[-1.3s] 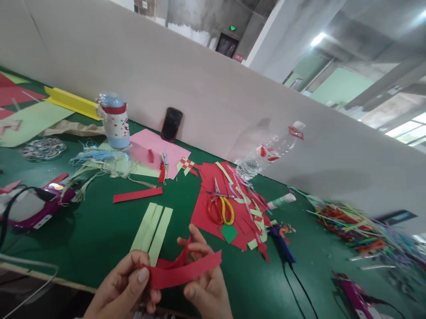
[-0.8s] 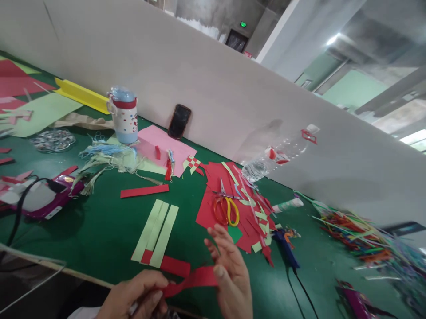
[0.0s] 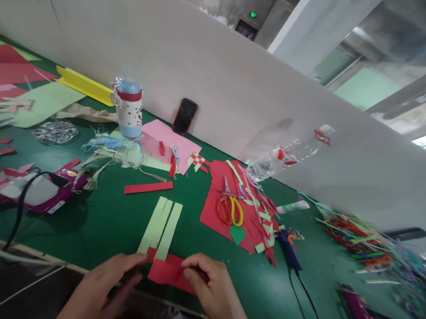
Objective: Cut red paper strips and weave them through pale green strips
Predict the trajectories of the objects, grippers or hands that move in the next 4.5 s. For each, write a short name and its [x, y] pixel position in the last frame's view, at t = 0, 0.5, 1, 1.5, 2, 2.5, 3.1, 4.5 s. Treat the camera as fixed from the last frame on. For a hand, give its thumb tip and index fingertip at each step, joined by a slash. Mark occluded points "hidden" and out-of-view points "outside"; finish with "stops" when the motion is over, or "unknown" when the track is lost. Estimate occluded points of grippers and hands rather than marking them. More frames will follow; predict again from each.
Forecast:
folded red paper strip: [172, 275] [178, 240] [169, 234] [166, 238] [168, 236] [163, 242] [165, 237] [157, 245]
left hand: [136, 277]/[146, 260] [142, 253]/[143, 242] [145, 252]/[145, 235] [145, 254]/[144, 234] [146, 252]/[144, 234] [146, 249]/[142, 233] [145, 249]/[143, 232] [142, 249]/[151, 229]
right hand: [186, 269]/[178, 271] [188, 237]/[184, 240] [177, 232]/[173, 236] [175, 235]/[171, 239] [176, 234]/[173, 238] [172, 239]/[168, 243] [172, 233]/[169, 237] [162, 237]/[155, 242]

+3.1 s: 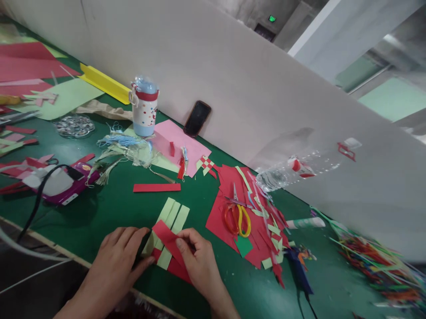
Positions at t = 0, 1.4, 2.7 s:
folded red paper strip: [170, 241] [163, 249] [142, 206]
left hand: [149, 250]/[148, 232] [147, 251]/[157, 232] [123, 223]/[121, 215]
right hand: [178, 238]/[175, 242] [168, 241]/[161, 246] [170, 203]/[169, 201]

